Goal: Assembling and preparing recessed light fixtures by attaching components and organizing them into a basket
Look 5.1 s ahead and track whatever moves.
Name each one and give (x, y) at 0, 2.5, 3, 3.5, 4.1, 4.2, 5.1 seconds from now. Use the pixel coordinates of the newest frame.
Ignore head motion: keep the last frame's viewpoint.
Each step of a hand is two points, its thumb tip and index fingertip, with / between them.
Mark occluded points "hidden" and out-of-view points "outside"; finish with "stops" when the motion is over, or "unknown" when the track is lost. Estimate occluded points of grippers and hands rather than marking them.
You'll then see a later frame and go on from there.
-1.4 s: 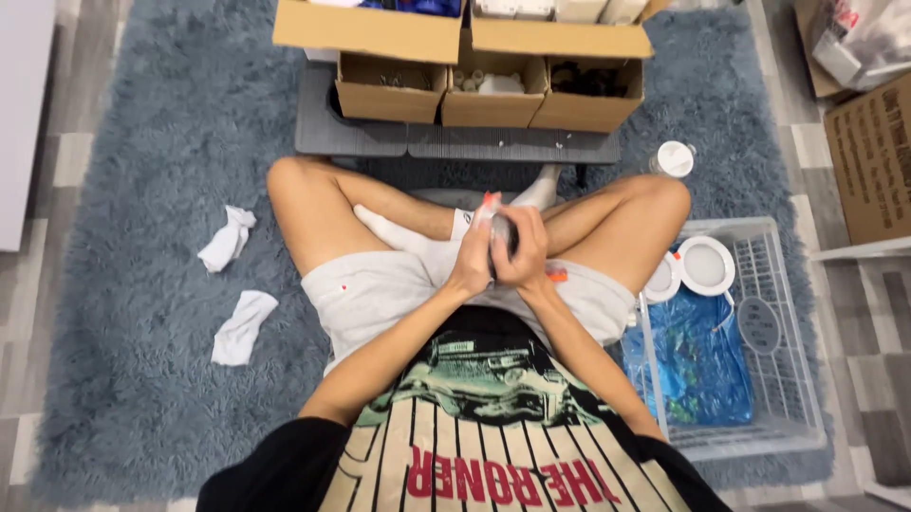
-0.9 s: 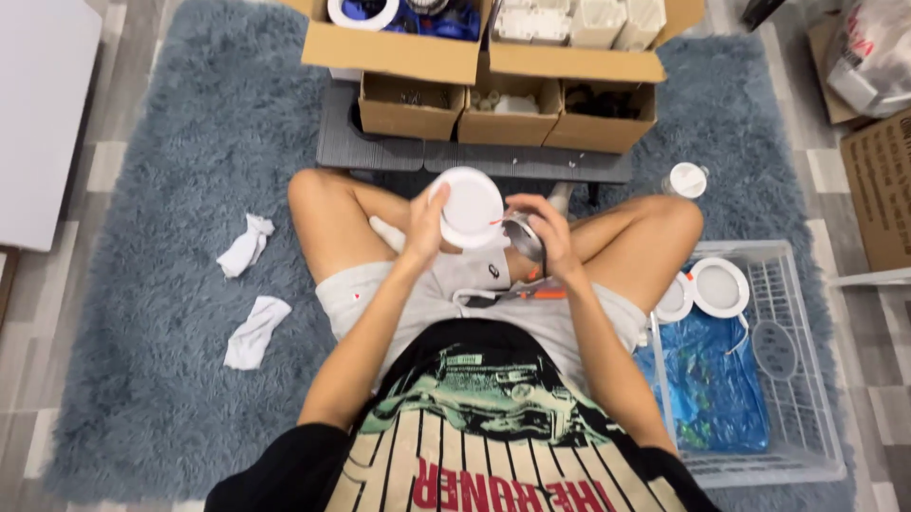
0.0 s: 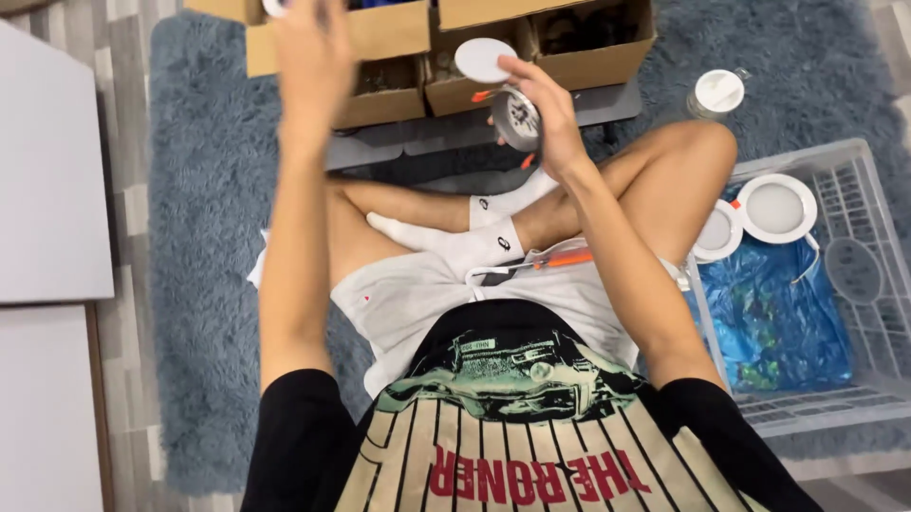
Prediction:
white trim ring: (282, 6) hidden outside stops
white diffuser disc: (485, 60) (474, 19) stops
round metal light housing: (518, 117) hidden outside stops
white trim ring: (715, 229) (737, 189) (787, 176) (565, 185) (521, 209) (517, 207) (449, 149)
white diffuser disc: (713, 229) (733, 191) (782, 178) (558, 186) hidden hidden (460, 146)
round metal light housing: hidden hidden hidden hidden (536, 203) (533, 201) (532, 164)
right hand: (523, 88)/(501, 56) (770, 187)/(781, 196) (813, 178)/(829, 176) (577, 197)/(589, 174) (540, 201)/(528, 168) (536, 204)/(525, 171) (547, 147)/(512, 119)

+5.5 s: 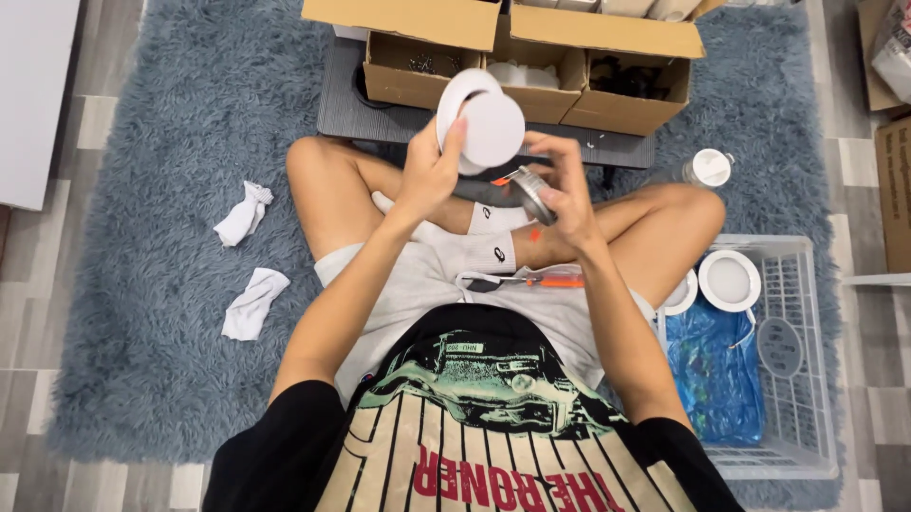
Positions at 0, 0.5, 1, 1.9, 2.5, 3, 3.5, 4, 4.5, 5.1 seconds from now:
white trim ring: (467, 119) outside outside outside stops
white diffuser disc: (491, 129) (547, 55) (526, 50) stops
round metal light housing: (532, 195) (566, 137) (565, 119) outside hidden hidden hidden outside stops
white trim ring: (678, 290) (678, 290) (678, 290) (678, 290) (678, 290) (687, 280) (753, 273) (510, 230) (490, 230) (479, 223)
white diffuser disc: (676, 290) (676, 290) (676, 290) (676, 290) (676, 290) (685, 280) (749, 272) (508, 228) (492, 226) (488, 190)
left hand: (461, 124)/(472, 115) outside outside outside outside (536, 240)/(551, 212) (558, 283)/(570, 270) (532, 278)/(509, 189) (524, 277)/(486, 185) (478, 216)/(488, 180)
right hand: (543, 192)/(533, 144) (587, 120)/(564, 71) (588, 93)/(580, 60) (650, 146)/(633, 133) (769, 251)/(754, 241) (688, 288)/(693, 303) (767, 277)/(776, 284) (521, 241)/(536, 246) (512, 220)/(497, 184) (492, 232)/(500, 181)

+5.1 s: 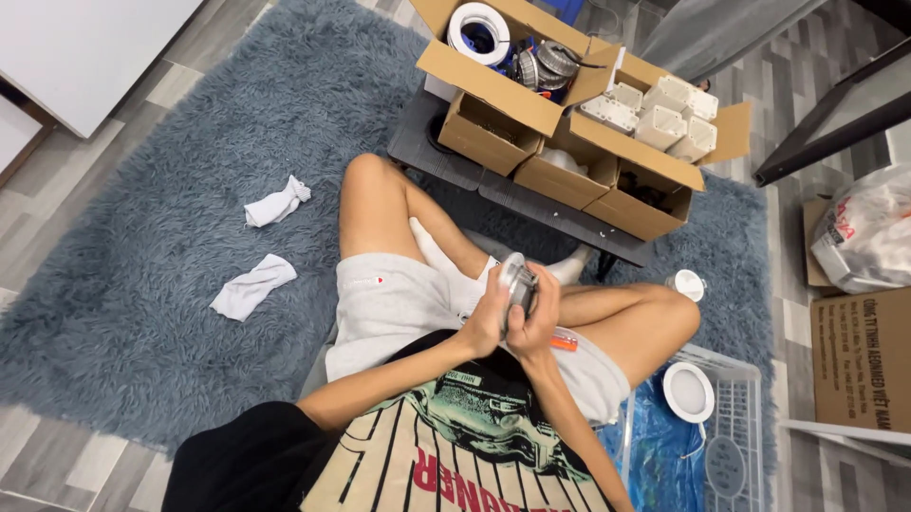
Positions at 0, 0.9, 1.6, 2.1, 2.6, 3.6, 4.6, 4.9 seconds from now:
white trim ring: (508, 294) (506, 214) (487, 29) (483, 36) stops
white diffuser disc: (518, 271) (522, 227) (565, 160) stops
round metal light housing: (521, 294) (561, 288) (598, 223) (608, 184) (565, 41) (558, 62) stops
white trim ring: (689, 391) (689, 391) (689, 391) (689, 391) (689, 391) (756, 384) (577, 303) (570, 302)
white diffuser disc: (689, 391) (689, 391) (689, 391) (689, 391) (689, 391) (756, 383) (575, 304) (567, 303)
left hand: (503, 290)/(514, 263) (502, 198)/(510, 196) (486, 60)/(492, 43) (591, 229)/(651, 157) (575, 52)/(560, 26) (534, 220)/(545, 206) (575, 362)/(594, 273) (575, 358)/(579, 271)
right hand: (512, 307)/(527, 266) (581, 291)/(543, 237) (625, 204)/(597, 184) (662, 173)/(610, 154) (771, 320)/(754, 311) (752, 400)/(772, 399) (604, 306)/(591, 271) (584, 310)/(587, 276)

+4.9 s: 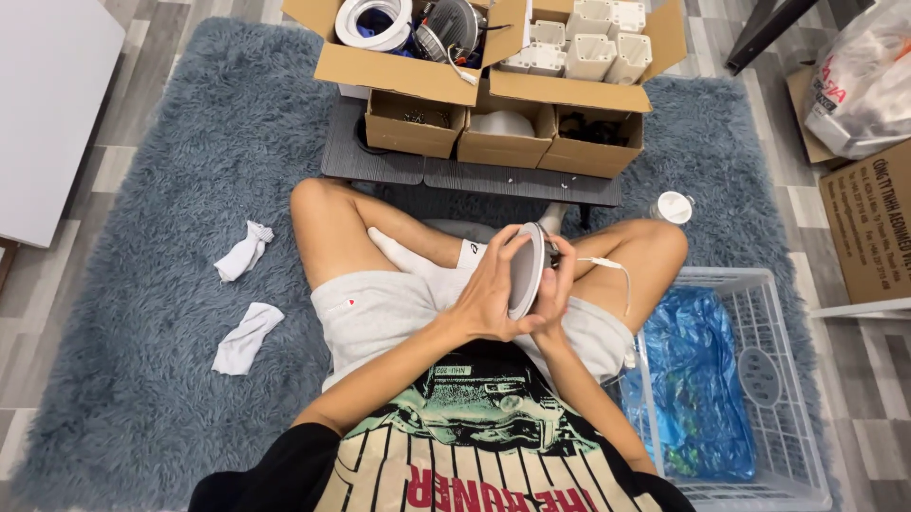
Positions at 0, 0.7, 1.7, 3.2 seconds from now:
white trim ring: (525, 270) (501, 258) (459, 213) (367, 27)
white diffuser disc: (521, 272) (515, 262) (500, 124) (500, 124)
round metal light housing: (545, 266) (536, 266) (537, 275) (568, 266)
left hand: (544, 324)/(528, 236) (500, 252)/(521, 228) (450, 211)/(462, 206) (509, 208)/(519, 205)
right hand: (545, 272)/(544, 237) (515, 267)/(546, 236) (523, 231)/(511, 228) (573, 216)/(550, 223)

